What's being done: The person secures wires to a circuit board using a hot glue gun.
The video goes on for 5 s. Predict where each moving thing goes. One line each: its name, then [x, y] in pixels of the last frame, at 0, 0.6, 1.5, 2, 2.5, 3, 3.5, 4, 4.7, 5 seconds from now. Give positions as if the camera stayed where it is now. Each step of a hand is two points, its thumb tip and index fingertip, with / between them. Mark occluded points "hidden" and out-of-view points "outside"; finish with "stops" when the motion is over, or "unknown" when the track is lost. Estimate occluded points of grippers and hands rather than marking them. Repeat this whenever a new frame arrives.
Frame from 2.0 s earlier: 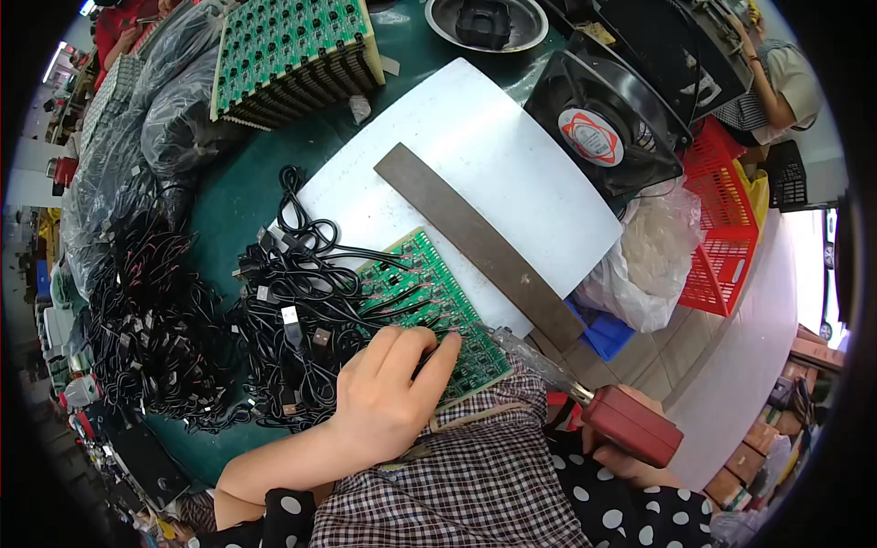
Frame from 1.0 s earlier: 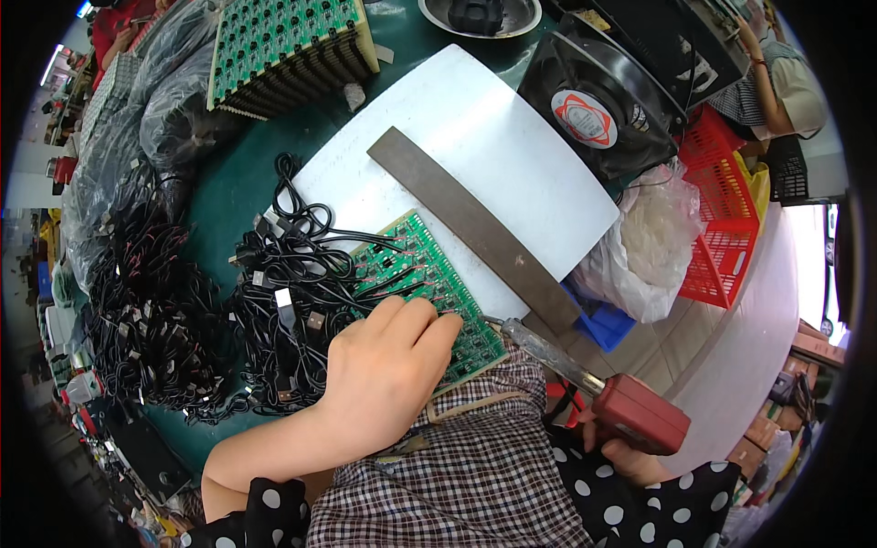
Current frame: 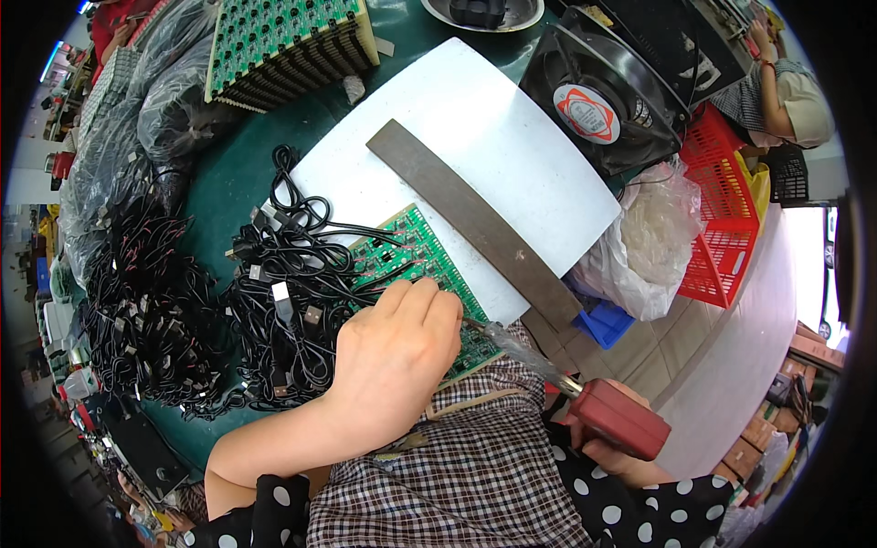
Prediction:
red soldering gun: [608, 412] [621, 406] [610, 397] [628, 399] [616, 394] [608, 393] [648, 401] [724, 197] [790, 317] [789, 338]
black USB cable: hidden hidden [357, 445] [370, 439] [363, 429] [365, 433] [365, 428] [350, 419] [364, 416] [364, 416]
left hand: [444, 328]/[446, 319] [444, 328]/[446, 322] [439, 311]/[433, 306] [438, 309]/[433, 307] [436, 311]/[441, 306] [440, 315]/[439, 310] [436, 311]/[433, 308] [430, 312]/[431, 303] [202, 237]/[202, 228] [154, 224]/[151, 218]
right hand: [563, 454]/[586, 393] [573, 441]/[575, 415] [571, 431]/[574, 396] [576, 436]/[580, 410] [587, 435]/[584, 374] [574, 436]/[580, 370] [609, 435]/[595, 403] [703, 225]/[723, 201] [772, 317]/[782, 289] [773, 340]/[787, 308]

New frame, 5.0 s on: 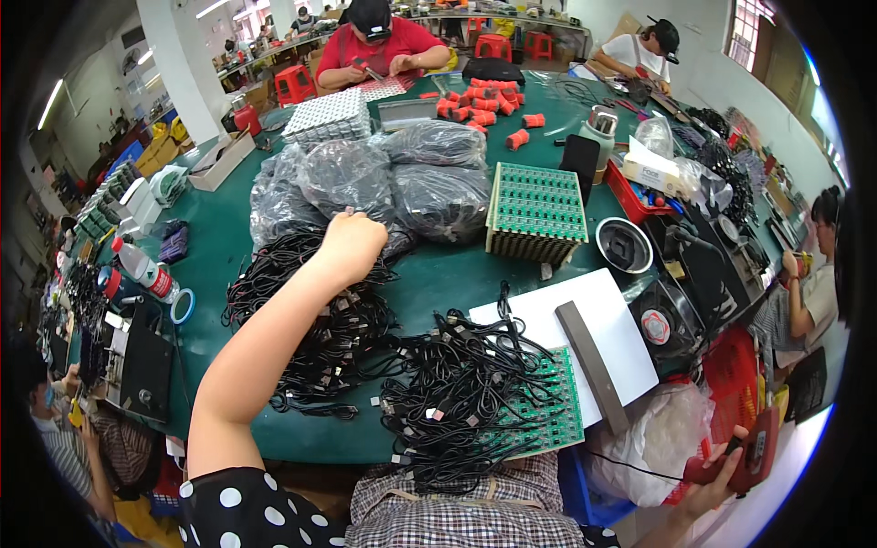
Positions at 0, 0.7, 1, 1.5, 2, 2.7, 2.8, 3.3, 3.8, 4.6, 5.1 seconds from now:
red soldering gun: [756, 445] [652, 418] [641, 419] [647, 424] [623, 432] [668, 439] [669, 447] [650, 499] [637, 502] [629, 505] [626, 506]
black USB cable: [381, 244] [541, 438] [539, 439] [539, 443] [541, 449] [544, 446] [520, 460] [504, 467] hidden hidden hidden
left hand: [369, 252]/[369, 247] [570, 447]/[566, 442] [567, 449]/[563, 444] [564, 448]/[562, 444] [565, 450]/[567, 442] [544, 407]/[562, 393] [549, 419]/[578, 402] [537, 433]/[560, 417] [537, 434]/[557, 419] [536, 433]/[556, 416] [541, 426]/[554, 414]
right hand: [744, 448]/[755, 429] [599, 449]/[646, 394] [587, 446]/[608, 421] [591, 449]/[623, 410] [582, 452]/[656, 402] [622, 461]/[647, 425] [637, 466]/[647, 436] [630, 518]/[619, 498] [621, 521]/[612, 508] [598, 529]/[616, 488] [606, 519]/[605, 510]

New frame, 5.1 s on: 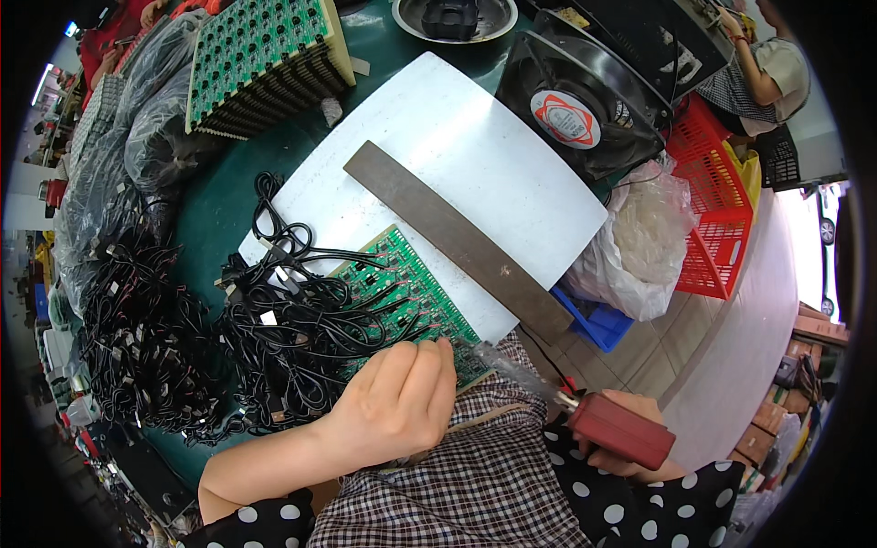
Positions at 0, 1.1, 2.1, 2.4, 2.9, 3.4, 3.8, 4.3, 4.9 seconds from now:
red soldering gun: [611, 423] [630, 415] [609, 423] [618, 410] [645, 400] [614, 413] [617, 414] [642, 393] [669, 352]
black USB cable: hidden hidden [383, 461] hidden hidden hidden hidden hidden [361, 448]
left hand: [426, 365]/[435, 343] [430, 371]/[443, 353] [447, 361]/[449, 353] [441, 359]/[442, 352] [458, 360]/[454, 353] [452, 356]/[449, 351] [449, 357]/[446, 356] [457, 350]/[446, 349] [213, 280]/[220, 264]
right hand: [582, 462]/[585, 425] [607, 461]/[591, 399] [574, 460]/[579, 407] [595, 456]/[587, 407] [623, 443]/[606, 401] [584, 457]/[585, 394] [595, 458]/[586, 393] [619, 442]/[600, 396] [645, 396]/[651, 346]

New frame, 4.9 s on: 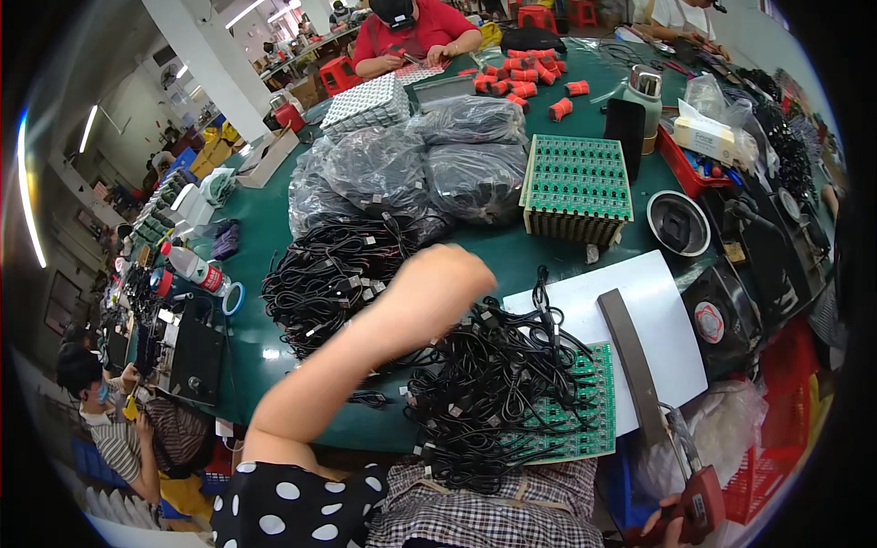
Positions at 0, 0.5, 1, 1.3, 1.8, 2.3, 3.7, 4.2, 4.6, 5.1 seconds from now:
red soldering gun: [700, 497] [699, 499] [684, 464] [660, 471] [677, 462] [650, 471] [676, 519] [651, 532] [647, 531] [667, 523]
black USB cable: hidden [407, 229] [520, 492] [518, 502] [552, 472] [549, 474] [573, 445] stops
left hand: [475, 301]/[482, 295] [409, 272]/[411, 271] [592, 460]/[589, 479] [592, 472]/[580, 496] [582, 476]/[581, 486] [580, 477]/[583, 475] [579, 441]/[582, 436] stops
right hand: [670, 525]/[690, 492] [670, 526]/[681, 494] [612, 490]/[644, 460] [588, 480]/[662, 430] [605, 485]/[680, 429] [596, 481]/[680, 436] [630, 543]/[651, 507] outside/[638, 512] outside/[640, 507] [629, 544]/[638, 516]

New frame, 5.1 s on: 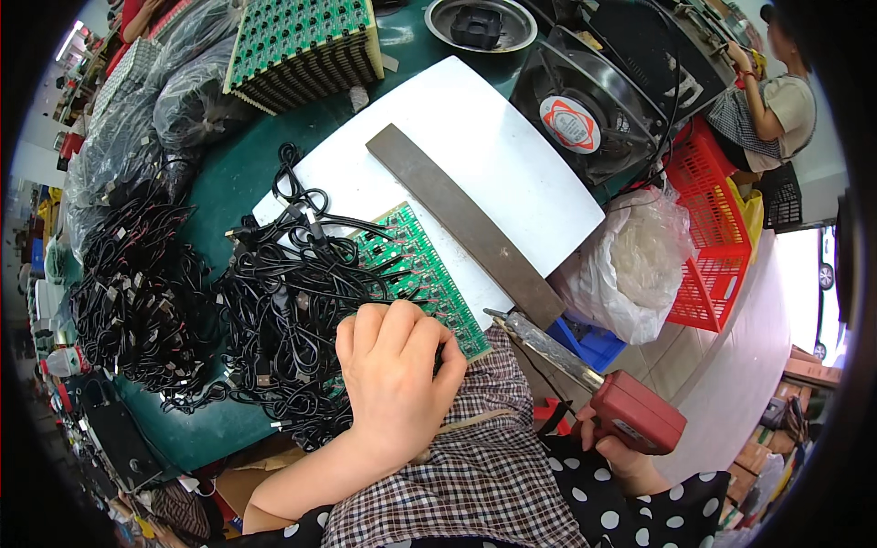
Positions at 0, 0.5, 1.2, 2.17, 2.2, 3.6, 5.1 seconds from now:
red soldering gun: [628, 406] [627, 405] [631, 405] [628, 403] [629, 402] [647, 392] [607, 424]
black USB cable: [438, 359] [426, 357] [436, 348] [420, 333] [420, 330] hidden hidden
left hand: [443, 345]/[439, 345] [434, 372]/[430, 349] [426, 385]/[420, 383] [442, 353]/[445, 339] [444, 352]/[447, 338] [444, 360]/[445, 340] [451, 350]/[452, 343]
right hand: [588, 447]/[585, 401] [589, 449]/[596, 381] [606, 446]/[593, 392] [599, 446]/[582, 403] [601, 445]/[585, 401] [623, 435]/[621, 370] [575, 459]/[574, 424]

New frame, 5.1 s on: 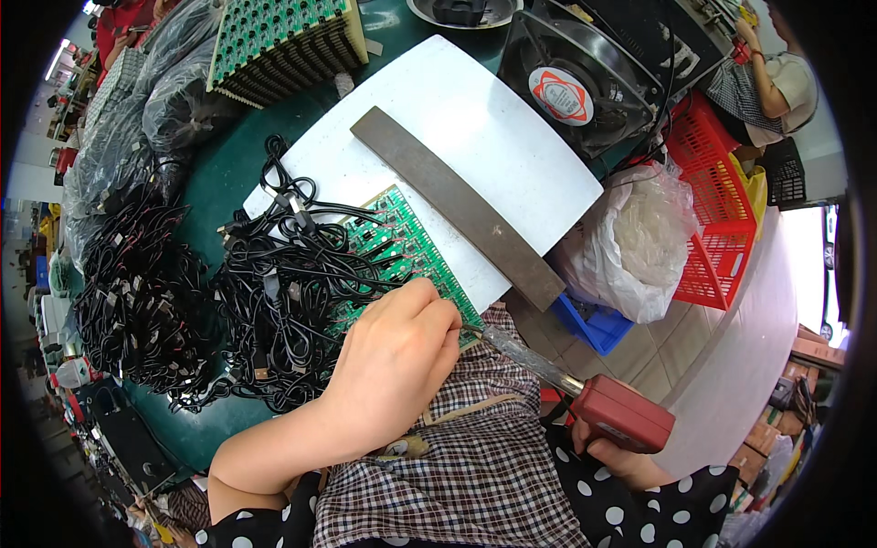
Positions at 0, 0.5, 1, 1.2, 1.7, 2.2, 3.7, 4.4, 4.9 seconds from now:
red soldering gun: [612, 407] [657, 387] [660, 360] [657, 364] [660, 353] [564, 322] [617, 408] [629, 401] [633, 399]
black USB cable: hidden hidden [149, 184] [169, 172] [279, 365] [423, 400] [427, 320] [428, 318] hidden
left hand: [447, 335]/[447, 327] [452, 339]/[442, 334] [182, 190]/[187, 182] [178, 201]/[181, 201] [297, 290]/[291, 281] [471, 400]/[465, 386] [441, 338]/[444, 334] [441, 338]/[444, 335] [427, 355]/[441, 332]
right hand: [580, 444]/[579, 408] [625, 435]/[612, 387] [642, 401]/[633, 357] [639, 404]/[633, 355] [593, 402]/[610, 352] [489, 389]/[514, 330] [583, 445]/[581, 395] [593, 443]/[591, 388] [608, 442]/[591, 396]

